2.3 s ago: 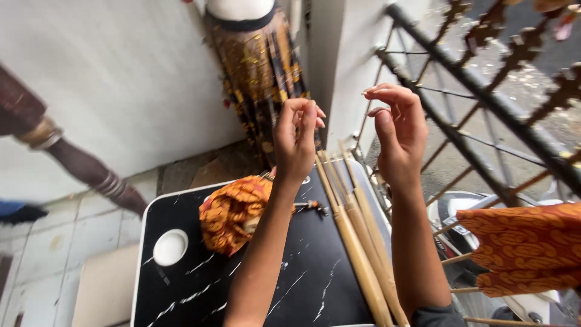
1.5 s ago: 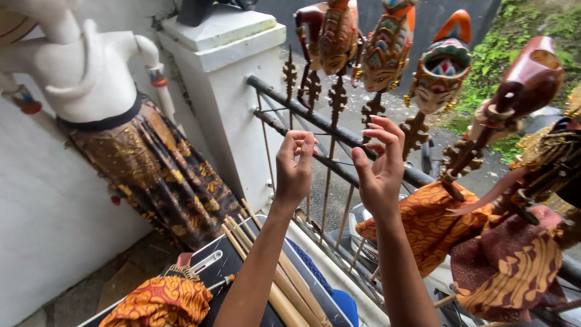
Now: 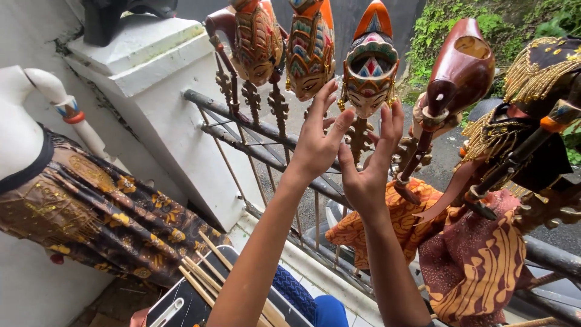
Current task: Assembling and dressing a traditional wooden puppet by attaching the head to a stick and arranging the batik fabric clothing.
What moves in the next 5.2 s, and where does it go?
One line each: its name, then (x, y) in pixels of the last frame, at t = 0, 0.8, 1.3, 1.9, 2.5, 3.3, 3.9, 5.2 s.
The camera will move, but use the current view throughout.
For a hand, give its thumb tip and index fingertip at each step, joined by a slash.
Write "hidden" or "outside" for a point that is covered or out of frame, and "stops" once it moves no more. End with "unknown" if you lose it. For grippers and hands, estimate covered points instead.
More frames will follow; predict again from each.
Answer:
painted puppet head with orange crown: (369, 69) (373, 57) (305, 104) (132, 249) outside outside outside outside
left hand: (354, 112)/(333, 81) (355, 90)/(342, 56) (302, 143)/(276, 96) (114, 295)/(84, 263) outside outside outside (153, 312)/(149, 302)
right hand: (339, 142)/(385, 103) (378, 114)/(403, 82) (331, 155)/(342, 120) (165, 282)/(160, 243) outside outside outside (170, 292)/(160, 273)

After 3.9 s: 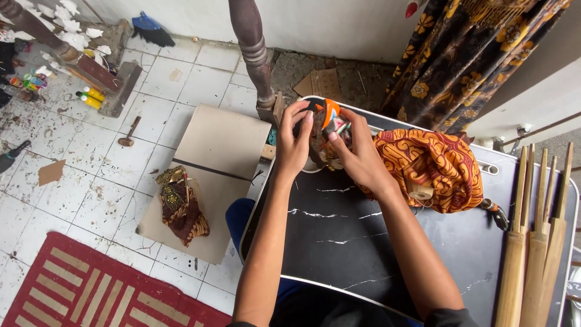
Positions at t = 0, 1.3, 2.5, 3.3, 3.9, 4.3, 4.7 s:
painted puppet head with orange crown: (330, 132) (345, 151) stops
puppet body with orange batik skirt: (427, 170) (427, 170) (427, 170) (429, 176) (422, 157) (423, 144) (422, 139)
long tapered wooden stick: (535, 256) (535, 256) (519, 275) (503, 269) (452, 239) (451, 227) (458, 220)
left hand: (311, 114)/(306, 103) outside (554, 188)/(563, 181) (457, 175)/(484, 157) (438, 181)/(452, 138) (439, 157)/(449, 119) (446, 138)/(442, 114)
right hand: (328, 133)/(339, 109) outside (532, 212)/(550, 199) (522, 206)/(522, 172) (461, 179)/(470, 151) (459, 162)/(466, 133) (470, 159)/(491, 110)

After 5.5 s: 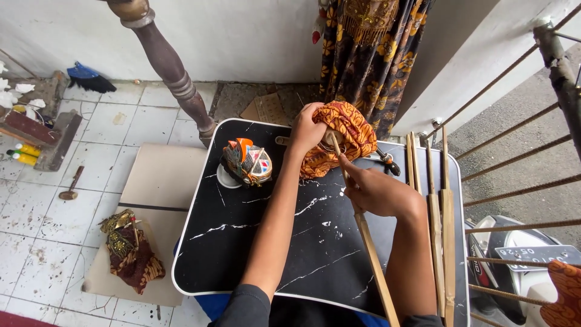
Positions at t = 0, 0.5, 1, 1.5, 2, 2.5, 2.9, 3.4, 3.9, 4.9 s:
puppet body with orange batik skirt: (340, 136) (340, 139) (341, 141) (342, 144) (341, 145) (341, 144) (343, 145) (343, 149) (339, 162) (341, 174)
long tapered wooden stick: (365, 232) (368, 237) (370, 236) (371, 237) (370, 234) (371, 225) (357, 220) (334, 220) (338, 232) (334, 226)
left hand: (322, 124)/(325, 109) (324, 126)/(328, 114) (336, 133)/(333, 117) (335, 141)/(335, 121) (337, 145)/(338, 123) (338, 144)/(334, 120) (341, 151)/(333, 121) (328, 154)/(334, 121) (329, 177)/(337, 141) (339, 183)/(346, 142)
right hand: (352, 191)/(341, 174) (350, 191)/(343, 182) (353, 189)/(345, 182) (348, 180)/(346, 179) (347, 179)/(345, 179) (346, 190)/(355, 171) (337, 170)/(346, 162) (336, 201)/(333, 189) (346, 201)/(342, 201) (358, 148)/(363, 148)

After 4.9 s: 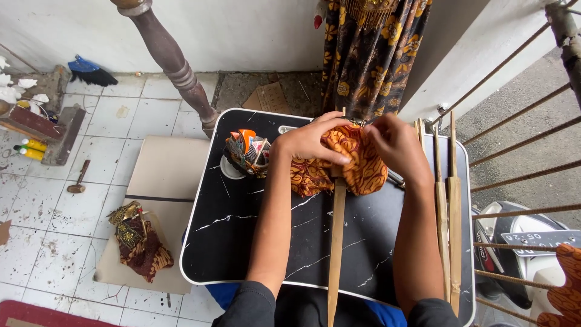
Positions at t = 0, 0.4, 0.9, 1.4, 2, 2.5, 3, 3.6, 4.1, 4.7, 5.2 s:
painted puppet head with orange crown: (249, 153) (249, 153) (249, 153) (247, 150) (283, 89) (360, 55) stops
left hand: (345, 166)/(352, 125) (341, 120)/(343, 105) (263, 142)/(251, 108) (249, 162)/(244, 134) (275, 98)/(261, 69) (345, 67)/(338, 51) (352, 61)/(338, 51) (355, 67)/(338, 54) stops
right hand: (364, 131)/(369, 131) (351, 154)/(356, 133) (298, 138)/(302, 114) (251, 170)/(253, 129) (279, 113)/(298, 76) (353, 90)/(381, 48) (350, 78)/(373, 48) (354, 76)/(374, 52) (354, 75)/(374, 51) (352, 78)/(373, 52) (349, 80)/(371, 54)

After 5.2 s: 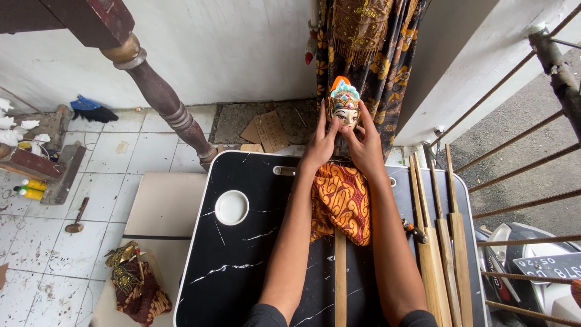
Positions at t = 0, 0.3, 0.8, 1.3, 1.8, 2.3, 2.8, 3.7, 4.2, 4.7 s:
painted puppet head with orange crown: (344, 104) (343, 105) (343, 108) (344, 112) (344, 120) (345, 121) (344, 120) (345, 123) (345, 123) (340, 122)
left hand: (339, 114)/(326, 99) (338, 117)/(326, 104) (338, 118)/(327, 108) (336, 118)/(324, 112) (341, 123)/(325, 120) (342, 117)/(328, 117) (337, 120)/(329, 113) (340, 121)/(326, 120) (335, 115)/(324, 120) (338, 111)/(335, 114)
right hand: (338, 125)/(358, 99) (338, 126)/(357, 99) (338, 125)/(357, 101) (341, 125)/(359, 102) (340, 131)/(356, 107) (341, 135)/(354, 107) (353, 123)/(355, 106) (360, 117)/(345, 104) (366, 118)/(351, 105) (372, 114)/(351, 103)

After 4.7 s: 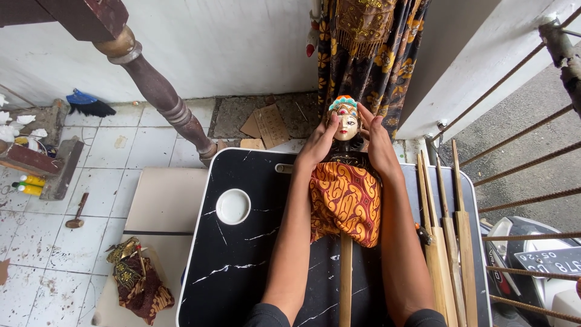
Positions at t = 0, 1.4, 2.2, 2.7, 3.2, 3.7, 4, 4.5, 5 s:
painted puppet head with orange crown: (344, 119) (347, 121) (349, 115) (359, 115) (360, 107) (350, 102) (350, 98) (348, 97) (366, 81)
puppet body with orange batik skirt: (346, 196) (346, 196) (347, 194) (351, 202) (356, 198) (352, 206) (351, 205) (348, 203) (351, 194)
long tapered wooden stick: (346, 245) (346, 245) (343, 247) (347, 265) (348, 265) (344, 283) (342, 284) (337, 281) (339, 277)
left hand: (343, 107)/(339, 109) (343, 107)/(341, 115) (348, 112)/(333, 108) (359, 142)/(338, 95) (351, 130)/(333, 93) (343, 125)/(324, 90) (345, 125)/(328, 88) (336, 117)/(320, 86) (348, 155)/(329, 93)
right hand: (379, 112)/(355, 99) (362, 118)/(355, 104) (368, 118)/(365, 96) (368, 130)/(376, 98) (370, 163)/(379, 158) (351, 213)/(350, 211) (361, 157)/(368, 133) (356, 156)/(356, 141) (375, 144)/(376, 126)

